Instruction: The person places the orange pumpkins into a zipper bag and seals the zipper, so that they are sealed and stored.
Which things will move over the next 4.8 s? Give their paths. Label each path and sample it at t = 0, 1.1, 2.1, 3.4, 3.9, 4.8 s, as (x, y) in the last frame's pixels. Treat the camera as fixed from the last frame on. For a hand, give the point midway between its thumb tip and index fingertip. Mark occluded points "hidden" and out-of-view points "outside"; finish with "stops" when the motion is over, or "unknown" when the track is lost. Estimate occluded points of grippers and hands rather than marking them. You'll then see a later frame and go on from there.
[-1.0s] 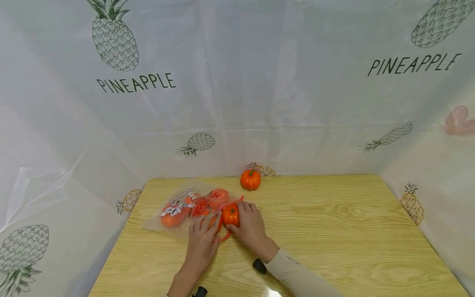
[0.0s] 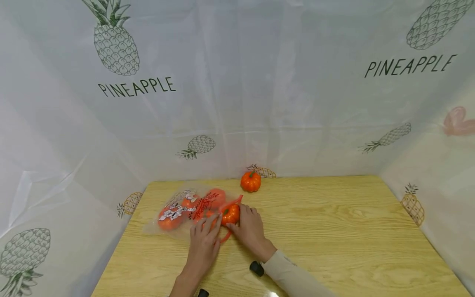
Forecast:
small orange pumpkin: (231, 214) (219, 213) stops
small orange pumpkin: (251, 181) (251, 181) (251, 181) (250, 182) (253, 196) (230, 235)
right hand: (234, 218) (226, 219) (258, 195) (254, 184) (257, 200) (234, 238)

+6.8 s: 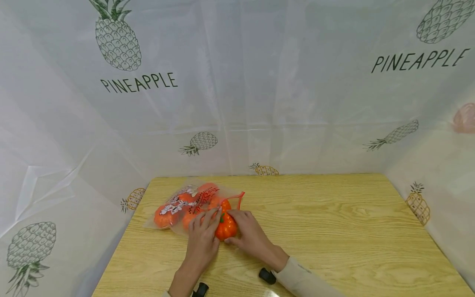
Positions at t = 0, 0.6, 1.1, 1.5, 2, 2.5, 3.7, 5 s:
left hand: (217, 226) (220, 228) (218, 224) (216, 224) (217, 225) (217, 224) (217, 225) (218, 245)
right hand: (226, 229) (218, 227) (218, 223) (217, 221) (214, 224) (215, 225) (216, 227) (230, 231)

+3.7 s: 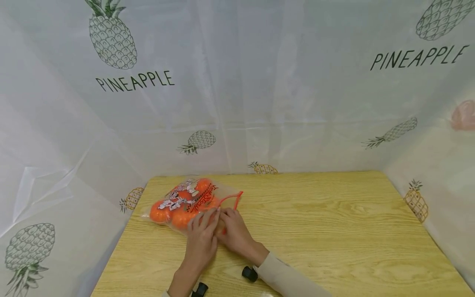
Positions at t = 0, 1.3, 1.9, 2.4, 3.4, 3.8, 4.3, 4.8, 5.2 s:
small orange pumpkin: hidden (216, 223) (215, 221) (211, 218) stops
left hand: (216, 225) (216, 245) (218, 242) (215, 238) (213, 236) stops
right hand: (214, 226) (229, 231) (218, 240) (213, 237) (214, 233) (216, 226) (219, 224) stops

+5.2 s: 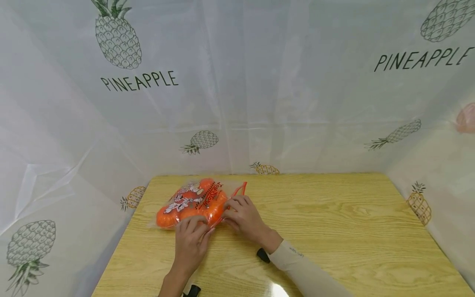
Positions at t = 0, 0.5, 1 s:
right hand: (222, 222) (226, 215) (239, 204)

